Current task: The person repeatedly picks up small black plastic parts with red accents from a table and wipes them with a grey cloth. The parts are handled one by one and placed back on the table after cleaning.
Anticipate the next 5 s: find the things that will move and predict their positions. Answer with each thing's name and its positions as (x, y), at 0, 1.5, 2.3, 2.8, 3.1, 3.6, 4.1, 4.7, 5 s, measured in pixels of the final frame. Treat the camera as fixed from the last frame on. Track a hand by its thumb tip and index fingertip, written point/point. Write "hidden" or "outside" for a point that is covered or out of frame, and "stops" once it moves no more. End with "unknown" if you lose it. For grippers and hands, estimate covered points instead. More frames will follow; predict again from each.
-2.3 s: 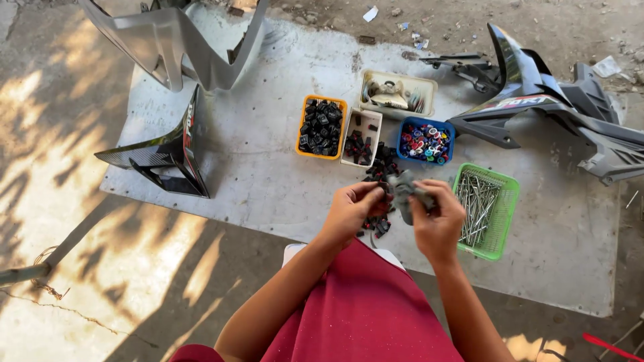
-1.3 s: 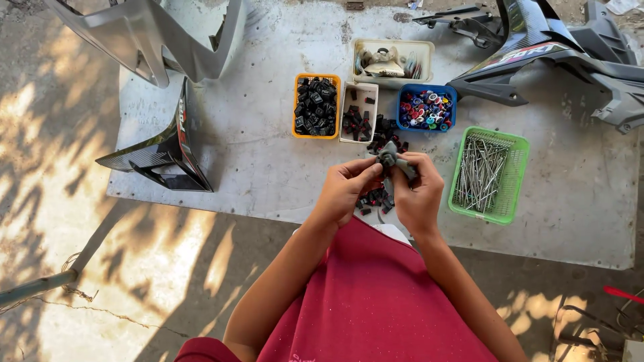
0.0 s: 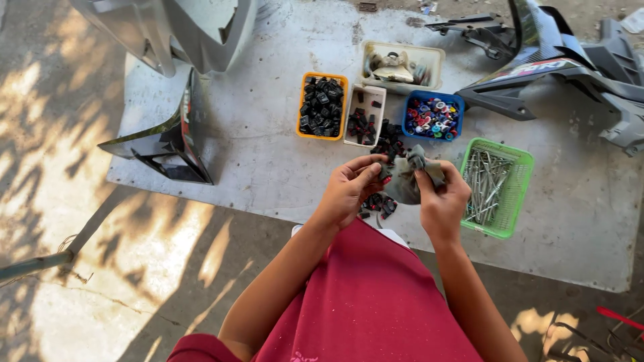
grey cloth: (411, 176) (389, 184) (389, 170) (388, 202) (386, 209) (390, 189) (408, 189) (413, 190) (404, 191)
small black and red plastic part: hidden (364, 139) hidden hidden (369, 180) (380, 181) (384, 175) (395, 183) (389, 182)
left hand: (379, 167)/(383, 160) (368, 138)/(367, 138) (384, 181)/(379, 177) (378, 192)/(373, 188) (364, 179)/(364, 174) (372, 181)/(373, 179) (375, 175)/(383, 171) (387, 185)/(393, 177) (382, 179)/(389, 174)
right hand: (416, 168)/(420, 166) (403, 192)/(403, 194) (397, 175)/(398, 164) (391, 201)/(390, 193) (400, 204)/(399, 195) (400, 173)/(399, 170) (410, 182)/(414, 180) (415, 183)/(417, 178) (404, 181)/(407, 186)

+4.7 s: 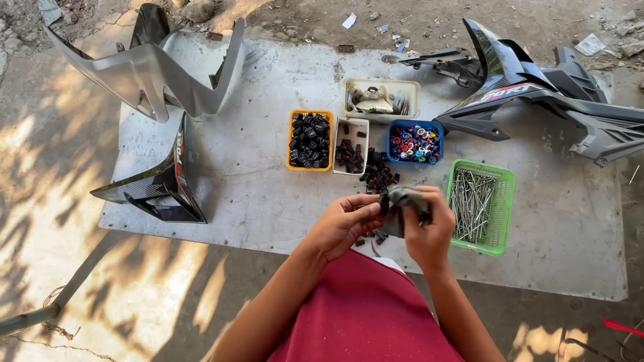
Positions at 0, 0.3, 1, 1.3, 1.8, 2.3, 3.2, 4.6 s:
grey cloth: (402, 209) (393, 210) (395, 218) (392, 213) (388, 212) (380, 205) (378, 234) (373, 229)
small black and red plastic part: (384, 204) (379, 203) (377, 198) (377, 196) (367, 194) hidden hidden hidden
left hand: (377, 206)/(382, 199) (372, 201)/(378, 196) (378, 204)/(388, 210) (372, 196)/(379, 194) (360, 191)/(370, 189) (367, 192)/(373, 191) (356, 196)/(360, 193) (362, 221)/(366, 212)
right hand: (403, 202)/(404, 197) (393, 201)/(396, 206) (388, 209)/(387, 206) (387, 213)/(389, 210) (396, 197)/(398, 198) (376, 198)/(378, 197) (393, 239)/(385, 231) (375, 227)/(374, 217)

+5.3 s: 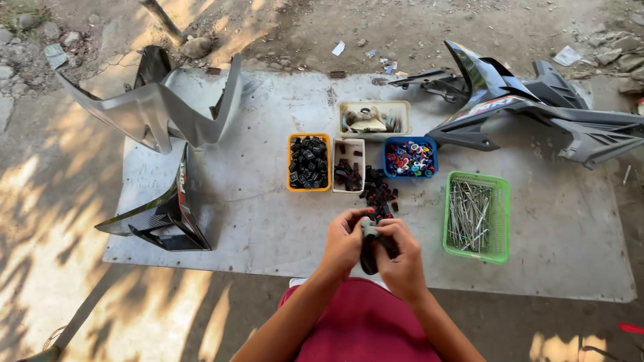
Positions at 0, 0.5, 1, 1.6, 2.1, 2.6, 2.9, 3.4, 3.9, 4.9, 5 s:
grey cloth: (372, 244) (390, 224) (374, 226) (398, 206) (391, 221) (382, 258) (368, 265) (379, 235) (365, 228) (381, 235) (387, 228)
small black and red plastic part: (370, 214) (379, 206) (369, 196) (386, 209) (380, 206) (380, 218) (332, 205) hidden hidden hidden hidden
small black and red plastic part: hidden hidden hidden hidden hidden hidden hidden hidden (342, 214) (377, 210) (376, 213)
left hand: (366, 220)/(374, 211) (375, 210)/(381, 201) (363, 200)/(369, 190) (381, 210)/(387, 198) (384, 211)/(382, 199) (382, 219)/(380, 207) (333, 205)/(333, 200) (343, 195)/(345, 192) (346, 215)/(344, 213) (372, 220)/(376, 207) (376, 222)/(379, 211)
right hand: (375, 242)/(374, 234) (393, 211)/(387, 205) (382, 215)/(373, 212) (404, 196)/(402, 185) (399, 206)/(390, 197) (386, 227)/(382, 227) (373, 251)/(360, 252) (383, 237)/(383, 219) (368, 229)/(368, 213) (382, 228)/(382, 223) (393, 219)/(393, 212)

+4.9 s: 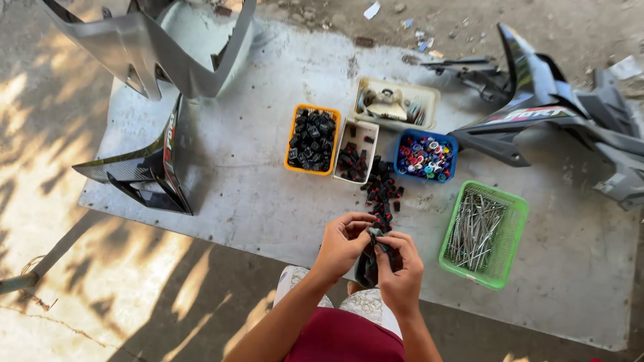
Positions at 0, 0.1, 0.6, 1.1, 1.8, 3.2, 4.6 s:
grey cloth: (373, 258) (382, 253) (364, 266) (389, 246) (385, 246) (368, 246) (392, 225)
small black and red plastic part: (375, 225) (374, 231) (355, 234) (373, 225) (373, 222) (365, 208) hidden
left hand: (366, 236)/(375, 221) (371, 243)/(377, 230) (360, 243)/(368, 226) (363, 228)/(371, 212) (373, 221)/(372, 209) (362, 214)/(370, 211) (378, 183)/(376, 184)
right hand: (377, 250)/(377, 243) (392, 243)/(393, 235) (367, 258)/(367, 250) (415, 215)/(421, 207) (390, 232)/(393, 221) (372, 236)/(374, 226) (399, 220)/(401, 216)

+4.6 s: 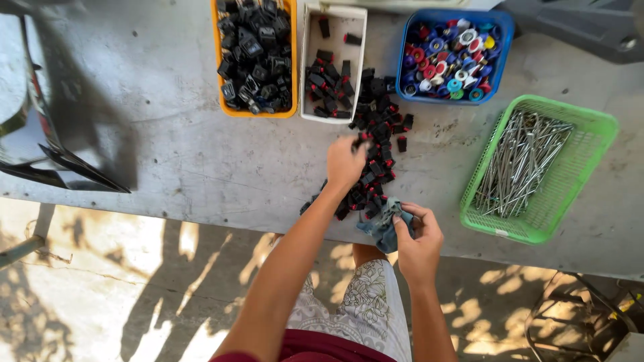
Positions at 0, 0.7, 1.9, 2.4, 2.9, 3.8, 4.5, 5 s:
grey cloth: (388, 224) outside outside outside outside outside (325, 356) (380, 245)
small black and red plastic part: (359, 142) (340, 353) hidden outside outside outside (322, 318) (321, 105)
left hand: (366, 143)/(363, 143) outside/(347, 342) outside outside outside outside (310, 325)/(335, 312) (329, 113)/(329, 114)
right hand: (399, 217)/(402, 208) outside outside outside outside outside (333, 332)/(305, 332) (383, 238)/(379, 226)

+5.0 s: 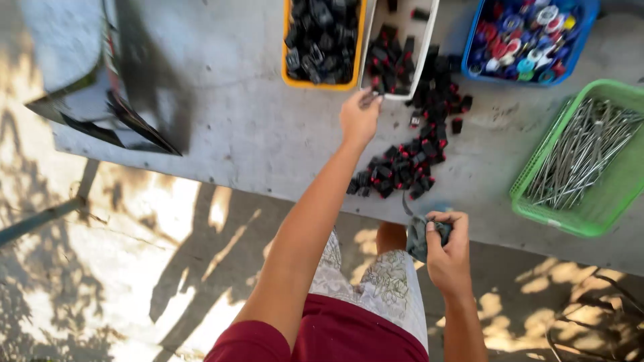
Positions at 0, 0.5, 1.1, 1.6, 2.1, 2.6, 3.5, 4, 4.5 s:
grey cloth: (425, 236) (434, 211) (433, 242) outside outside outside outside outside outside
small black and red plastic part: hidden hidden (399, 252) (418, 360) outside outside outside outside (427, 353)
left hand: (378, 104)/(378, 104) (374, 156)/(369, 149) (412, 262)/(426, 247) outside outside outside outside outside/(431, 361) (422, 355)/(457, 353)
right hand: (428, 229)/(424, 217) (421, 224)/(435, 205) (421, 272)/(425, 245) outside outside/(470, 361) outside outside outside outside

